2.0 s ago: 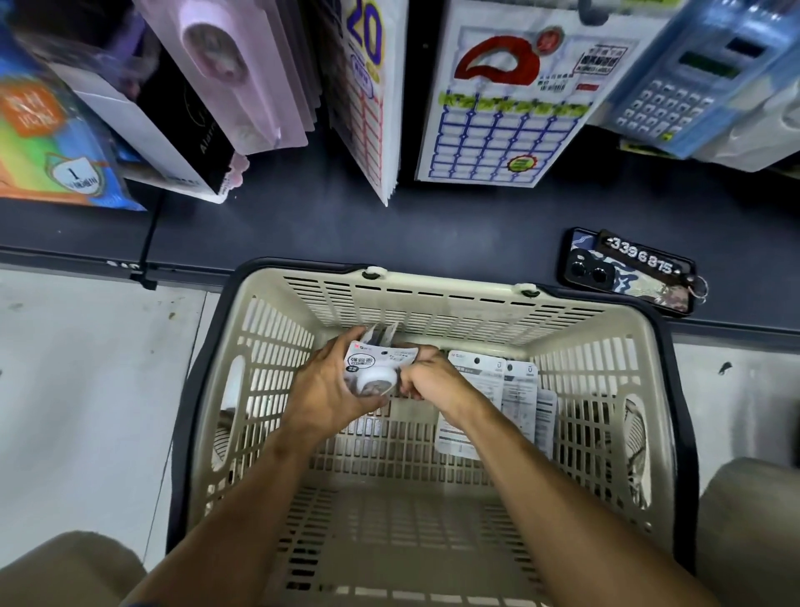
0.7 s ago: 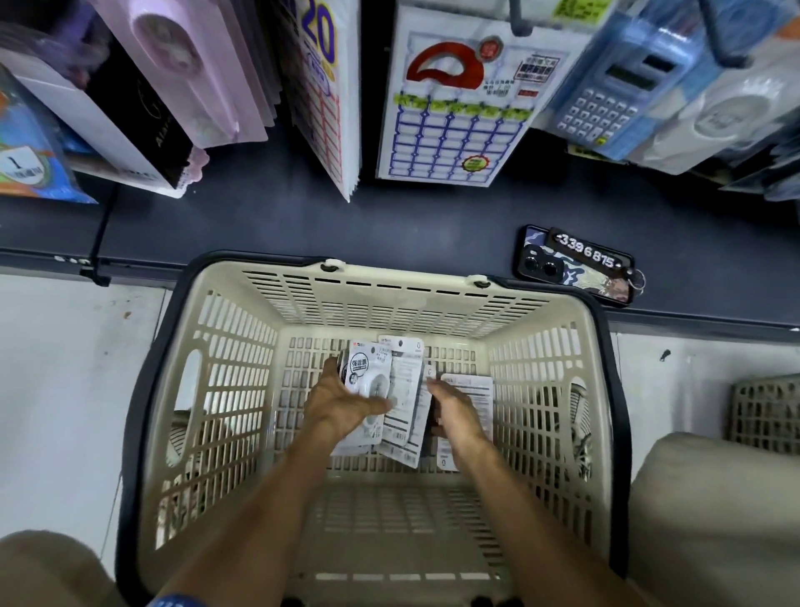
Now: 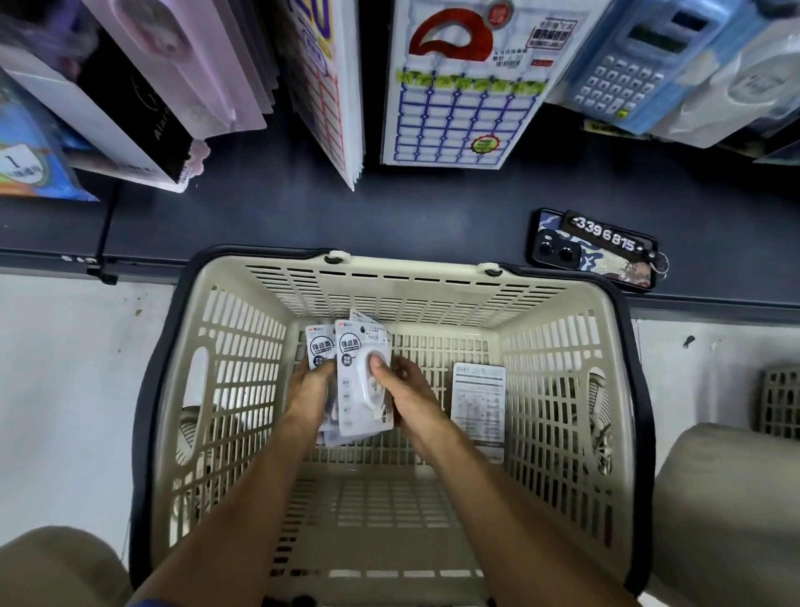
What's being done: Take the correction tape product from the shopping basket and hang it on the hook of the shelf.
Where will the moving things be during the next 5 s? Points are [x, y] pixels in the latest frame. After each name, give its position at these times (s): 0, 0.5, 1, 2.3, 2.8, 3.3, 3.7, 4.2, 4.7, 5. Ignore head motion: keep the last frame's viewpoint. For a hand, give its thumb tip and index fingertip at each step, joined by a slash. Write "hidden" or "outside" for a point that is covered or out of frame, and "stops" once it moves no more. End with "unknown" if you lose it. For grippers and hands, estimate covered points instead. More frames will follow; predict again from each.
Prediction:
white correction tape pack with round label: [478, 411] [478, 411] hidden [404, 439] [412, 457] [411, 473] [408, 459] [730, 591] hidden hidden
white correction tape pack with round label: hidden hidden hidden [343, 441] [326, 452] [322, 459] [346, 465] [448, 483] hidden hidden
white correction tape pack with round label: [362, 378] [339, 382] [365, 370] [353, 375] [358, 388] [359, 396] [336, 378] [372, 397] hidden hidden
left hand: [337, 349]/[349, 355] [366, 387]/[356, 368] [386, 369]/[351, 347] [372, 380]/[351, 351] [381, 394]/[351, 351] [380, 403]/[357, 361] [356, 383]/[347, 361] [394, 389]/[403, 380] unknown
right hand: [368, 360]/[372, 359] [366, 373]/[353, 364] [460, 403]/[480, 365] [387, 416]/[366, 377] [378, 429]/[358, 398] [395, 450]/[392, 445] [387, 430]/[359, 382] [554, 343]/[498, 295] unknown

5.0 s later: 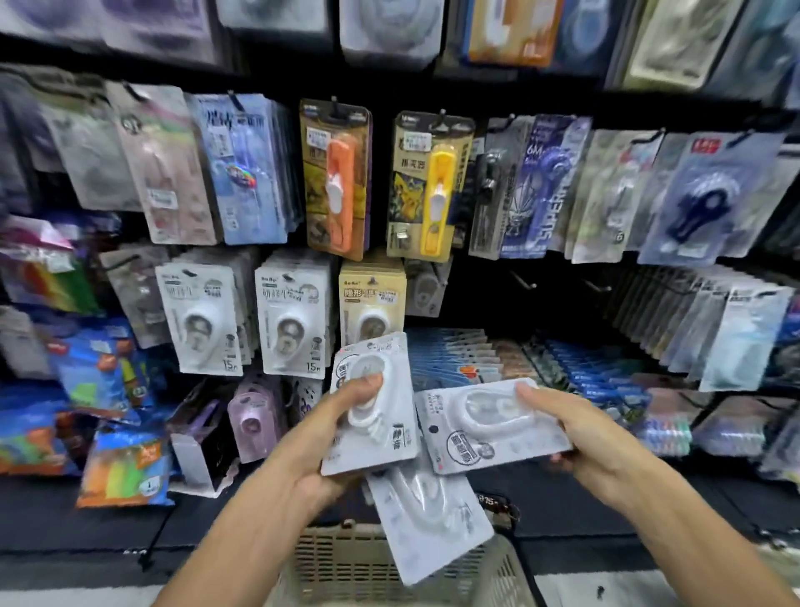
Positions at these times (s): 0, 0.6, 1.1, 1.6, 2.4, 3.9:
white correction tape pack with round label: [491, 424] [463, 317] [443, 313] [428, 291] [428, 291] hidden
white correction tape pack with round label: [428, 513] [377, 429] [385, 427] [404, 355] hidden hidden
white correction tape pack with round label: [371, 403] [336, 335] [337, 340] [277, 318] [349, 347] [381, 337]
left hand: [383, 385]/[393, 381] [349, 327]/[367, 315] [348, 331]/[365, 317] [287, 304]/[293, 287] [373, 347]/[345, 316] [375, 337]/[364, 313]
right hand: [515, 380]/[498, 392] [468, 338]/[468, 331] [450, 337]/[433, 363] [421, 387]/[417, 374] [407, 353]/[414, 348] [399, 357]/[405, 353]

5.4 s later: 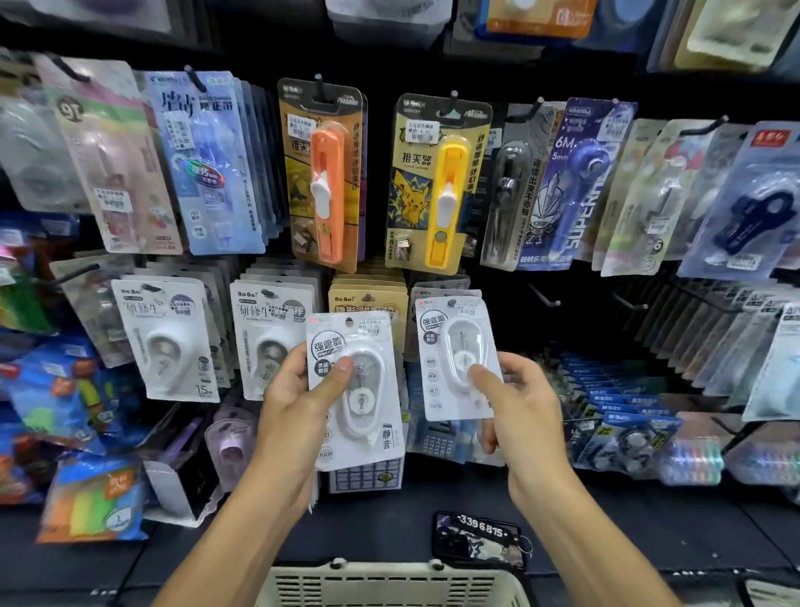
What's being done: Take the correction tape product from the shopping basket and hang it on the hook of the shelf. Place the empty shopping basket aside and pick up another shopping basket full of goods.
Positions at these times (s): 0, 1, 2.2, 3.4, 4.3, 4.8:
white correction tape pack with round label: [356, 389] [461, 356] [441, 331] stops
left hand: [350, 362]/[346, 340] [379, 397]/[375, 325] [354, 459]/[354, 376] outside/[288, 528] outside/[577, 554] outside/[551, 555]
right hand: [469, 369]/[489, 354] [469, 379]/[480, 369] [459, 452]/[453, 399] outside outside outside

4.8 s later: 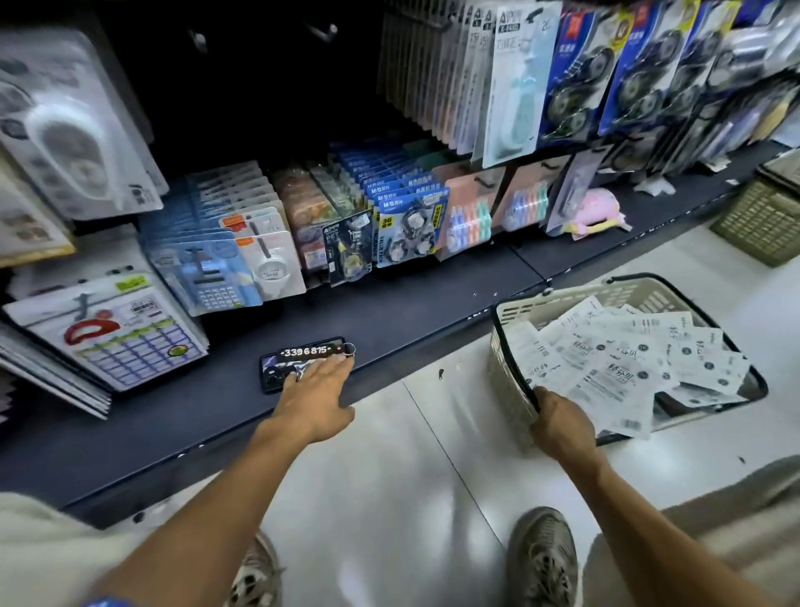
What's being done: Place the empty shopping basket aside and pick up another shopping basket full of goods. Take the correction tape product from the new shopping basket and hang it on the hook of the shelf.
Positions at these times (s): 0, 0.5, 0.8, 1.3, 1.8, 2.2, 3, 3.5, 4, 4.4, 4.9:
beige shopping basket full of goods: [622, 363] [448, 446] [358, 496] [349, 485] [347, 476] [333, 486] stops
white BoBo correction tape pack: hidden hidden hidden hidden hidden hidden [317, 367] [284, 355] [301, 424] [235, 292] [237, 108]
white BoBo correction tape pack: hidden hidden hidden hidden hidden [274, 421] [242, 371] [215, 351] [184, 317] [150, 278] outside
left hand: [352, 402]/[350, 349] [318, 418]/[311, 358] [243, 458]/[240, 394] [269, 453]/[270, 405] [252, 433]/[257, 397] [308, 428]/[301, 423] [256, 378]/[252, 359] [252, 322]/[247, 331] [322, 464]/[298, 412] [246, 308]/[214, 271] [52, 166]/[8, 116]
right hand: [537, 424]/[531, 409] [330, 545]/[324, 512] [235, 606]/[231, 595] [376, 490]/[290, 482] [329, 505]/[282, 503] [302, 386]/[320, 384] [322, 369]/[312, 353] [279, 349]/[286, 343] [298, 441]/[305, 407] [244, 323]/[247, 262] [245, 120]/[245, 94]

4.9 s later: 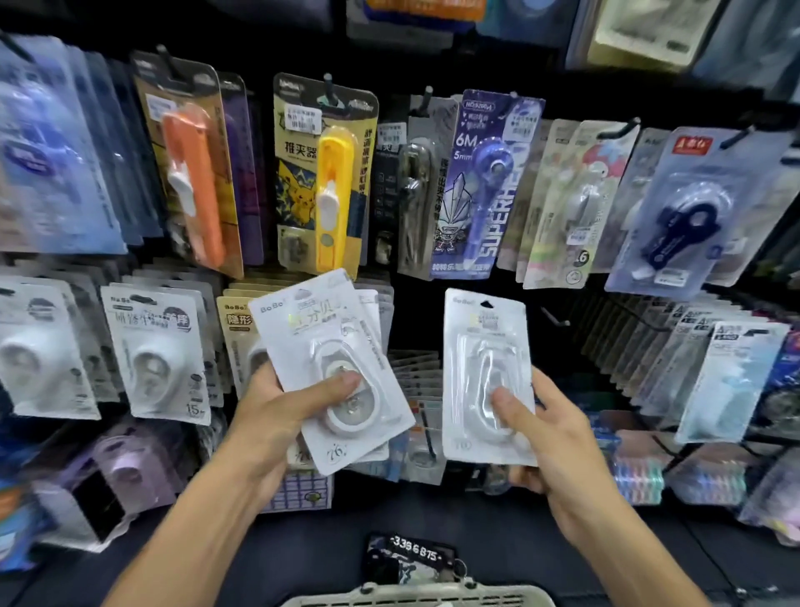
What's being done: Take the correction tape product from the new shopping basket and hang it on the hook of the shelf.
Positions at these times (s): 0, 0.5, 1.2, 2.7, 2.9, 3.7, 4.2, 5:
white BoBo correction tape pack: [489, 377] [456, 339] [456, 339] hidden hidden hidden hidden hidden
white BoBo correction tape pack: [332, 370] [382, 378] [484, 388] hidden hidden hidden hidden hidden
white BoBo correction tape pack: [370, 319] [419, 352] [353, 367] [439, 313] stops
left hand: [368, 398]/[350, 350] [409, 404]/[390, 355] [362, 382]/[354, 336] [369, 423]/[361, 372] [389, 553]/[394, 507] outside outside/[455, 579] [391, 568]/[372, 514]
right hand: [497, 394]/[495, 364] [457, 408]/[486, 371] [503, 423]/[518, 385] [448, 469]/[445, 422] outside outside [469, 600]/[465, 606] outside

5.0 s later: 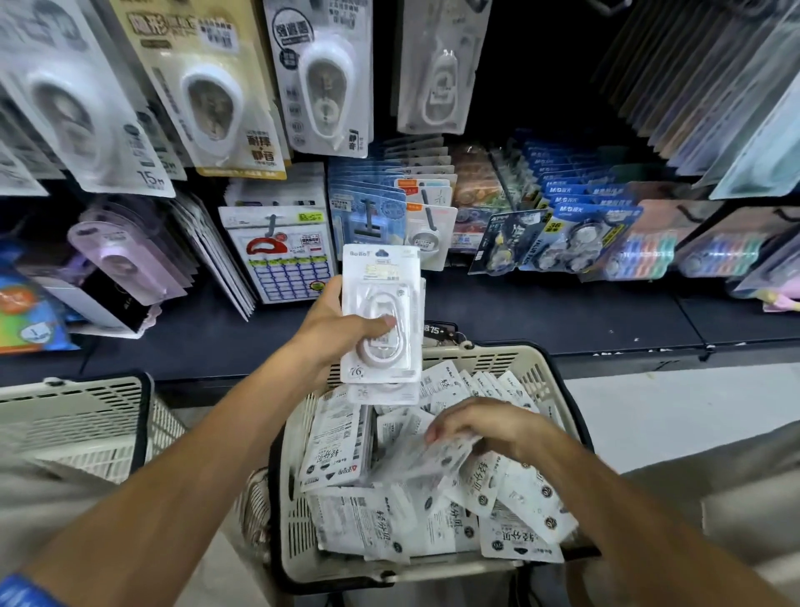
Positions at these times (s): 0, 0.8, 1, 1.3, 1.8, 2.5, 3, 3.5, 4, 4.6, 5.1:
white BoBo correction tape pack: [425, 461] [440, 341] [434, 315] [468, 244] [487, 82] [449, 9] hidden hidden hidden hidden hidden
white BoBo correction tape pack: [380, 313] [407, 337] [396, 328] [419, 281] [319, 65] [339, 73] [485, 91] [482, 98] outside hidden hidden
white BoBo correction tape pack: hidden hidden hidden hidden [236, 27] [248, 33] [301, 69] [318, 59] [354, 77] [480, 97] [453, 3]
white BoBo correction tape pack: hidden hidden hidden hidden hidden hidden [381, 141] [351, 192] [345, 207] [334, 99] [328, 64]
left hand: [392, 326]/[371, 285] [416, 335]/[415, 321] [401, 328]/[403, 303] [434, 300]/[413, 252] [355, 108]/[303, 19] [368, 109]/[331, 35] [348, 95]/[321, 47] [346, 68]/[323, 23] [381, 130]/[359, 70] [321, 66]/[323, 36] [314, 25]/outside
right hand: [436, 440]/[426, 441] [449, 349]/[437, 314] [434, 335]/[449, 291] [455, 277]/[456, 291] [489, 128]/[491, 131] [444, 112]/[454, 112] [502, 118]/[491, 124] [492, 127]/[525, 83] [407, 133]/[414, 114] [500, 122]/[497, 131] [413, 137]/[476, 53]

